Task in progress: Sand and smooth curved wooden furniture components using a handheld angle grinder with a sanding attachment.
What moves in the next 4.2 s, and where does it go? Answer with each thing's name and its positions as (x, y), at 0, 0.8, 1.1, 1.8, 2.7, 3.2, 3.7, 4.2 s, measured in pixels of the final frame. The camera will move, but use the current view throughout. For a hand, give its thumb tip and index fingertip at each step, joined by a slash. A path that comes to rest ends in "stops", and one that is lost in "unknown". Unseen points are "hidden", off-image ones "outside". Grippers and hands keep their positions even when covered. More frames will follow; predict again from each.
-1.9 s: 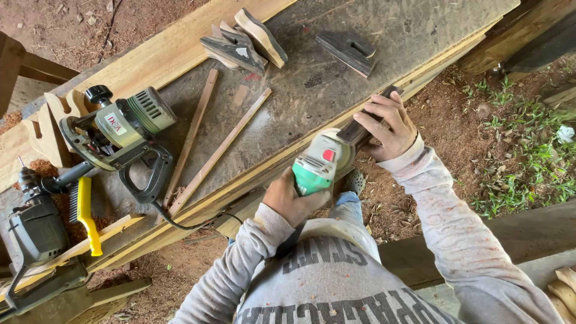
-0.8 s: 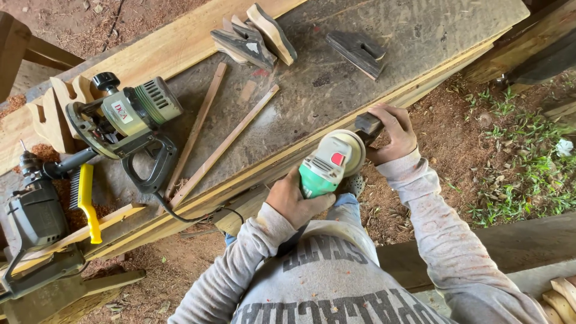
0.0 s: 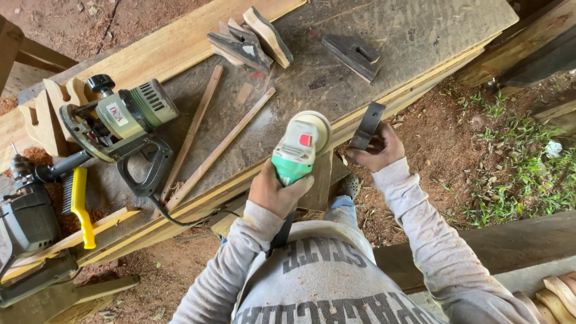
green and silver angle grinder: (294, 160) (319, 167) (300, 161) (313, 160) (304, 162) (286, 167) (285, 170) (295, 163)
dark curved slotted wooden piece: (368, 127) (365, 133) (356, 145) (345, 162) (351, 150) (360, 155) (370, 153) (341, 124)
left hand: (319, 181)/(294, 168) (335, 192)/(310, 173) (323, 179)/(298, 167) (331, 182)/(302, 171) (323, 177)/(300, 166) (308, 186)/(283, 175) (310, 190)/(288, 178) (311, 178)/(290, 171)
right hand: (348, 155)/(364, 128) (350, 165)/(360, 130) (346, 167)/(355, 147) (337, 176)/(344, 154) (341, 183)/(352, 148) (351, 183)/(362, 140) (353, 149)/(365, 151) (341, 140)/(342, 113)

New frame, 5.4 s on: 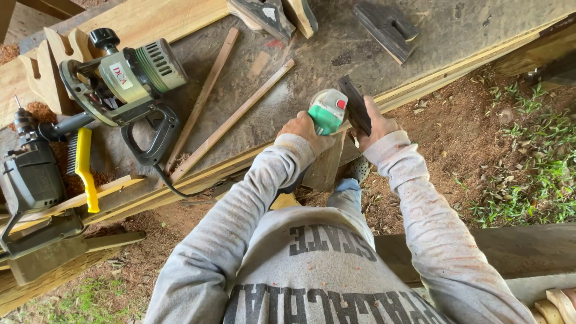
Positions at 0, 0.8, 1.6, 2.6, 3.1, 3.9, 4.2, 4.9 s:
green and silver angle grinder: (326, 116) (304, 108) (323, 111) (316, 122) (324, 121) (315, 141) (322, 130) (294, 141)
left hand: (334, 142)/(308, 127) (315, 131)/(289, 124) (337, 133)/(310, 130) (324, 139)/(298, 130) (326, 140)/(303, 131) (311, 166)/(295, 150) (320, 150)/(302, 140) (302, 163)/(280, 156)
right hand: (359, 125)/(365, 98) (360, 121)/(370, 93) (336, 132)/(357, 108) (366, 79)/(351, 78) (366, 78)/(350, 80) (364, 82)/(353, 84) (360, 85)/(354, 87) (389, 109)/(367, 92)

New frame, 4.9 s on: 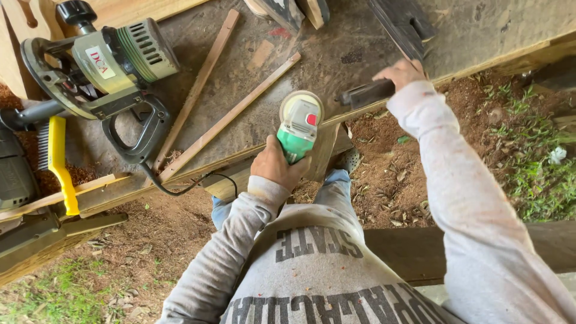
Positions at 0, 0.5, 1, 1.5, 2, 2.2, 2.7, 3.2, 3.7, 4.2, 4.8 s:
green and silver angle grinder: (297, 136) (328, 115) (341, 117) (344, 119) (340, 116) (350, 123) (343, 122) (340, 120) (349, 130) (343, 126) (332, 116)
dark curved slotted wooden piece: (370, 93) (376, 108) (376, 111) (374, 118) (371, 123) (371, 127) (365, 127) stops
left hand: (305, 160)/(281, 151) (337, 144)/(312, 132) (348, 145)/(321, 130) (352, 146)/(323, 132) (350, 143)/(323, 131) (358, 152)/(330, 138) (354, 148)/(323, 135) (351, 148)/(323, 135) (353, 154)/(327, 139) (350, 152)/(325, 137) (350, 142)/(320, 132)
right hand: (398, 103)/(376, 82) (387, 134)/(388, 108) (382, 136)/(383, 113) (383, 138)/(382, 118) (386, 123)/(389, 115) (385, 122)/(385, 119) (363, 138)/(366, 123) (358, 140)/(363, 125) (366, 141)/(368, 123) (365, 141)/(366, 124) (371, 127)/(376, 125)

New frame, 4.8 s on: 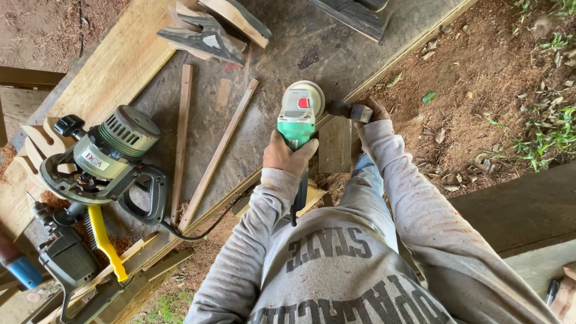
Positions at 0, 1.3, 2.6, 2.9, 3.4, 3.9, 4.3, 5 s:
green and silver angle grinder: (296, 122) (309, 128) (256, 159) (268, 152) (289, 127) (291, 126) (288, 125) (287, 120)
dark curved slotted wooden piece: (353, 112) (351, 117) (363, 117) (321, 131) (325, 127) (320, 125) stops
left hand: (319, 142)/(293, 139) (331, 149)/(305, 145) (283, 173)/(267, 176) (288, 169)/(273, 168) (306, 152)/(284, 148) (310, 151)/(287, 149) (307, 151)/(285, 149) (305, 141)/(284, 143)
right hand: (360, 106)/(364, 102) (327, 128)/(337, 108) (367, 131)/(357, 121) (348, 139)/(313, 138) (333, 132)/(319, 131) (325, 132)/(318, 117) (326, 130)/(318, 115) (324, 129)/(316, 132)

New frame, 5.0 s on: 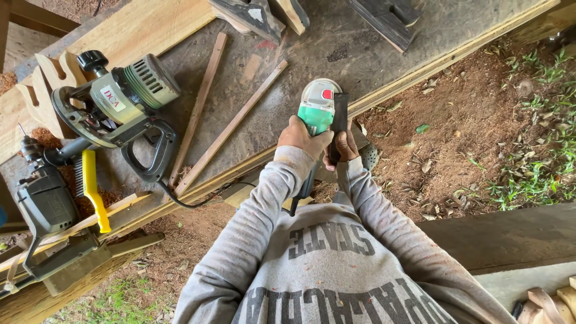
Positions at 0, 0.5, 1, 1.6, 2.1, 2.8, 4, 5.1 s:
green and silver angle grinder: (316, 111) (280, 121) (287, 130) (314, 119) (321, 117) (314, 122) (317, 124) (330, 123)
dark curved slotted wooden piece: (339, 123) (363, 123) (346, 97) (351, 94) (352, 91) (348, 90) (370, 101) (369, 119)
left hand: (330, 134)/(305, 133) (304, 142)/(283, 141) (305, 153)/(284, 147) (324, 144)/(300, 133) (323, 141)/(302, 128) (319, 148)/(300, 135) (328, 146)/(304, 141) (336, 149)/(312, 138)
right hand: (343, 131)/(333, 133) (362, 131)/(366, 141) (353, 79)/(338, 74) (342, 76)/(339, 76) (352, 76)/(340, 73) (338, 74)/(335, 73) (385, 114)/(386, 95) (365, 130)/(380, 117)

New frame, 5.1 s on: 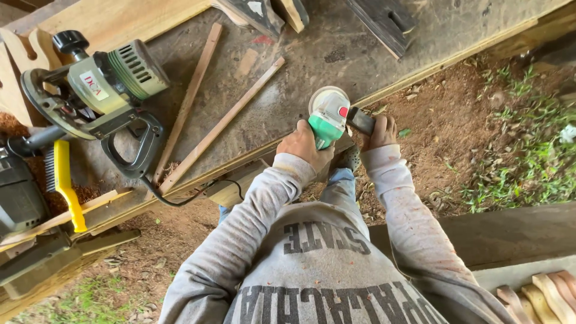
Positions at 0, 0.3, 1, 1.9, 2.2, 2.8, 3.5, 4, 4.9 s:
green and silver angle grinder: (327, 123) (324, 121) (333, 129) (324, 125) (322, 122) (312, 122) (315, 126) (328, 134) (308, 117)
dark curved slotted wooden piece: (362, 121) (358, 122) (358, 126) (353, 124) (353, 125) (346, 128) (345, 130) (350, 133) (340, 129)
right hand: (358, 131)/(373, 119) (351, 136)/(370, 122) (350, 135)/(368, 124) (347, 135)/(365, 124) (347, 135)/(365, 125) (342, 137)/(360, 128) (342, 138)/(358, 130) stops

